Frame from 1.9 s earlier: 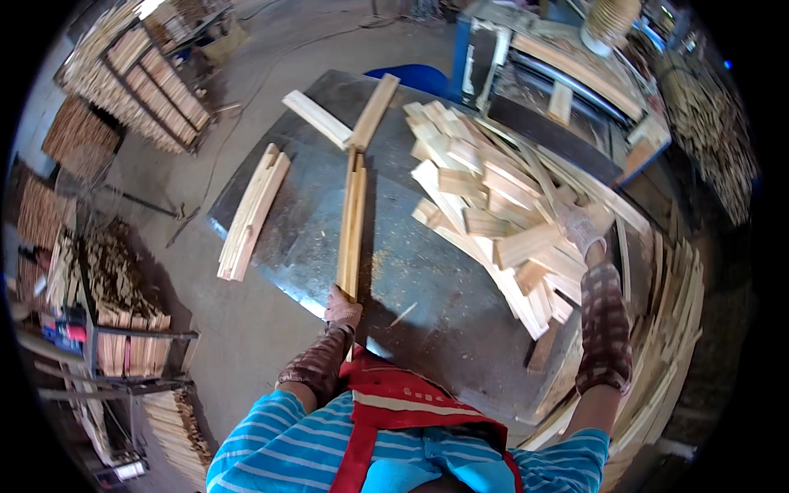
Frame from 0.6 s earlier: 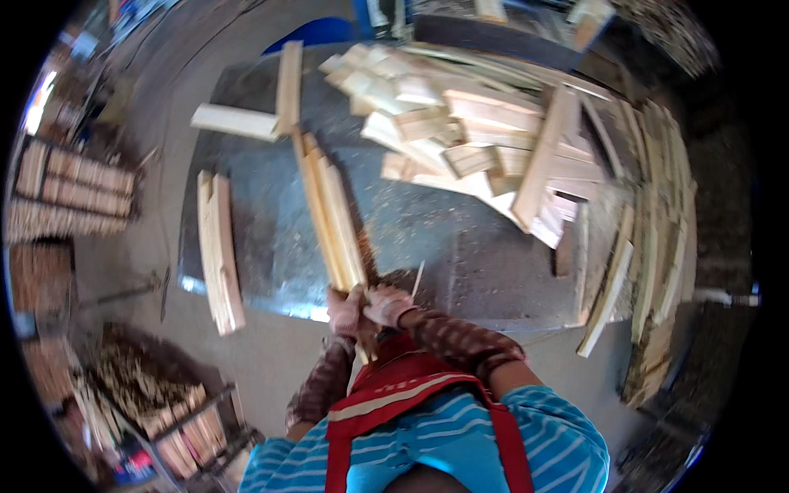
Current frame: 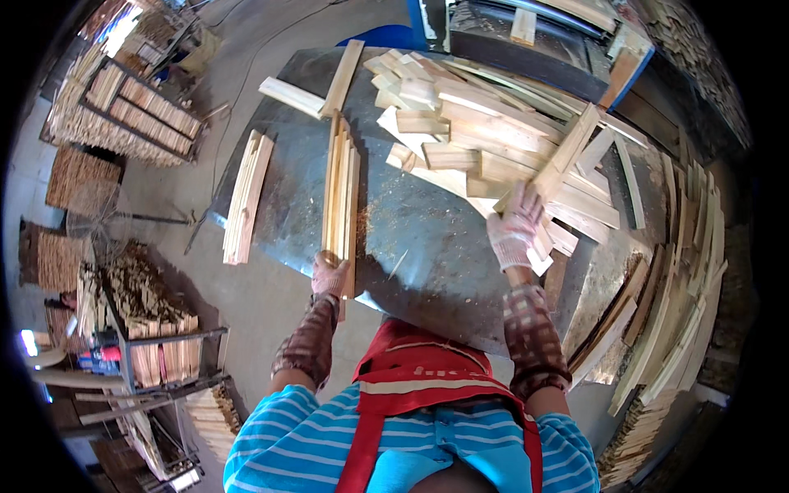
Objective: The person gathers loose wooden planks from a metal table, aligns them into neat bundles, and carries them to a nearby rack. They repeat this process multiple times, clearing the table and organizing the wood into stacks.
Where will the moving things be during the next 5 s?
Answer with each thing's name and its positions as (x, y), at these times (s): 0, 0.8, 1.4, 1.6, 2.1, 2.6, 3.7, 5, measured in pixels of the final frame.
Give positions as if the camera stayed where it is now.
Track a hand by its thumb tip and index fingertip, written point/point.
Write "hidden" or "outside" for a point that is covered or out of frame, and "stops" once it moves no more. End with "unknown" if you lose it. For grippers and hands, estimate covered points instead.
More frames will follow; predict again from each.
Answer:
bundle of long wooden slats: (340, 207) (353, 213) (350, 214) (343, 208) (346, 212) (346, 212) (345, 207) (341, 232)
long pale wooden plank: (555, 166) (552, 217) stops
short pale wooden plank: hidden hidden hidden (359, 205) (306, 186) (302, 198) (252, 189) (252, 202)
flat yellowish wooden plank: hidden hidden (359, 221) (367, 205) (376, 205) (372, 213) (349, 208) (304, 208)
left hand: (347, 263)/(324, 256) (347, 240)/(338, 237) (349, 240)/(332, 228) (370, 250)/(345, 233) (297, 214)/(322, 204) (301, 228)/(308, 222) (255, 229)/(236, 215) (417, 249)/(432, 239)
right hand: (498, 211)/(524, 182) (361, 247)/(379, 235) (364, 228)/(369, 232) (368, 221)/(367, 221) (370, 220)/(380, 211) (375, 232)/(375, 231) (351, 237)/(369, 220) (444, 178)/(392, 162)

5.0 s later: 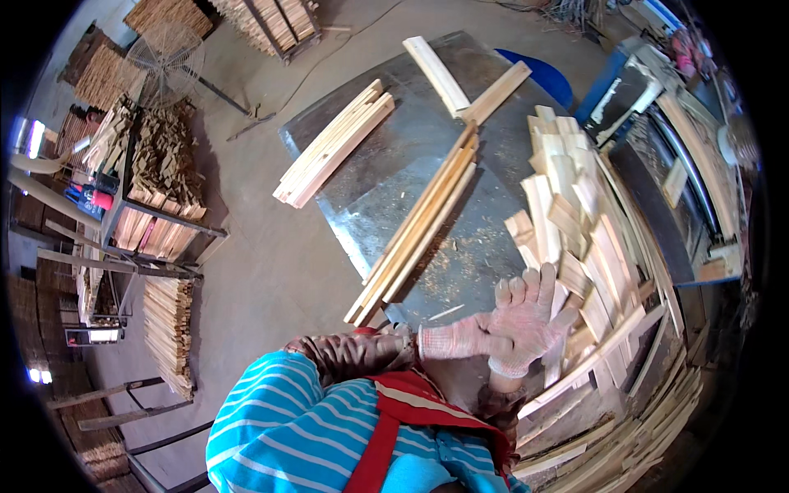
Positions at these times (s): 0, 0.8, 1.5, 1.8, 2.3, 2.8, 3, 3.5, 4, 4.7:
short pinkish wooden plank: hidden (658, 326) (621, 354) (624, 348) (621, 339) (622, 339) (623, 337) (632, 318) (647, 318) (626, 324)
wide tan wooden plank: hidden hidden (644, 244) (644, 244) (644, 244) (648, 251) (636, 234) (632, 324) (620, 332) (594, 338)
long knotted wooden plank: hidden (654, 269) (654, 269) (659, 279) (658, 298) (681, 315) (681, 315) (681, 315) (658, 292) (641, 402)
left hand: (508, 345)/(515, 332) (585, 381)/(585, 370) (608, 375)/(600, 377) (598, 373)/(585, 377) (602, 363)/(590, 368) (609, 358)/(595, 362) (607, 360)/(593, 364) (623, 365)/(614, 366) (629, 354)/(615, 369) (586, 379)/(574, 374)
right hand: (575, 310)/(550, 263) (630, 338)/(638, 341) (628, 357)/(627, 355) (664, 303)/(673, 298) (650, 332)/(653, 327) (652, 311)/(661, 299) (650, 286)/(652, 279) (614, 396)/(614, 388) (653, 319)/(662, 311) (617, 429)/(609, 418)

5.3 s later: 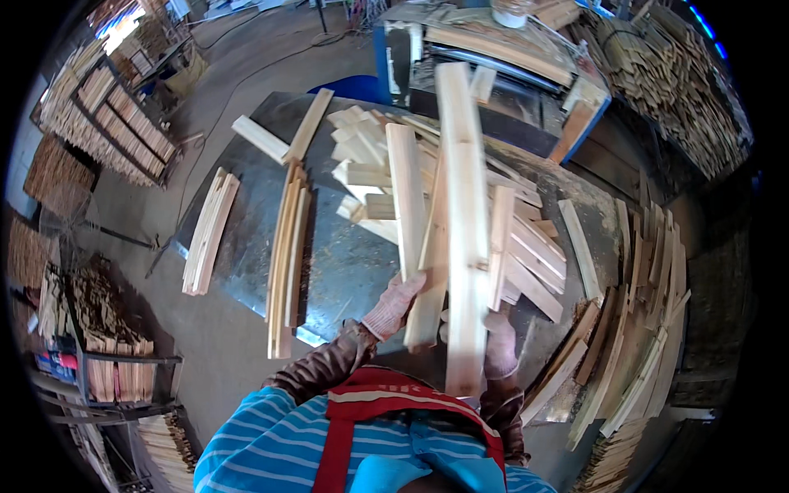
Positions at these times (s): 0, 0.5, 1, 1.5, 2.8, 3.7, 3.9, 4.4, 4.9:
long pale wooden plank: (501, 253) (501, 253) (501, 253) (501, 253) (501, 253) (501, 253) (501, 253) (495, 282) (414, 259)
short pinkish wooden plank: (407, 210) (350, 238) (228, 182) (224, 233) (254, 228) (230, 236) (224, 242) (227, 248) (227, 248)
wide tan wooden plank: (430, 259) (412, 225) (366, 205) (343, 224) (272, 249) hidden hidden hidden hidden
long knotted wooden plank: (466, 228) (383, 236) (243, 212) (286, 255) hidden hidden hidden hidden hidden
left hand: (421, 273)/(434, 274) (370, 276)/(387, 271) (228, 206)/(255, 198) (229, 254)/(230, 257) (258, 249)/(255, 234) (210, 278)/(197, 268) (214, 300)/(198, 291) (358, 338)/(358, 321) (413, 308)/(420, 288)
right hand: (489, 319)/(463, 304) (405, 276)/(412, 271) (353, 249)/(368, 238) (351, 288)/(358, 279) (267, 305)/(271, 294) (344, 335)/(352, 328) (397, 338)/(414, 326) (454, 357)/(474, 350) (511, 280)/(524, 265)

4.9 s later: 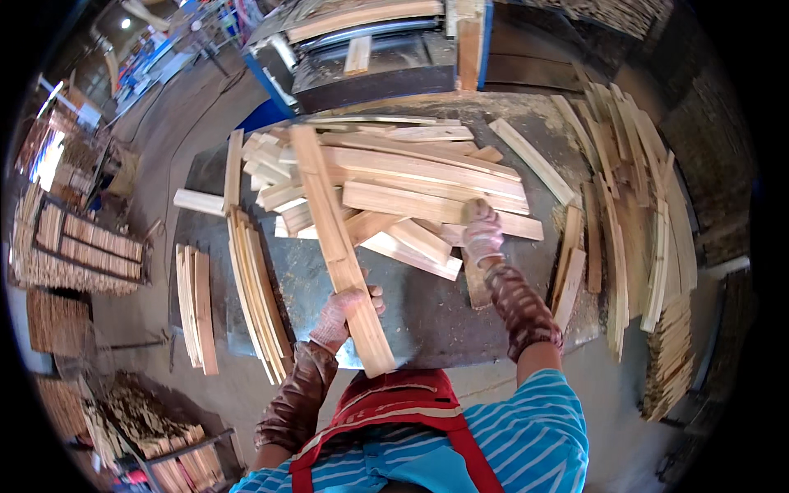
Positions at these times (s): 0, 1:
long pale wooden plank: (338, 246) (355, 216)
smooth light wooden plank: (441, 210) (337, 214)
left hand: (366, 292)/(371, 271) (364, 267)/(371, 256)
right hand: (470, 222)/(477, 202) (485, 199)/(489, 176)

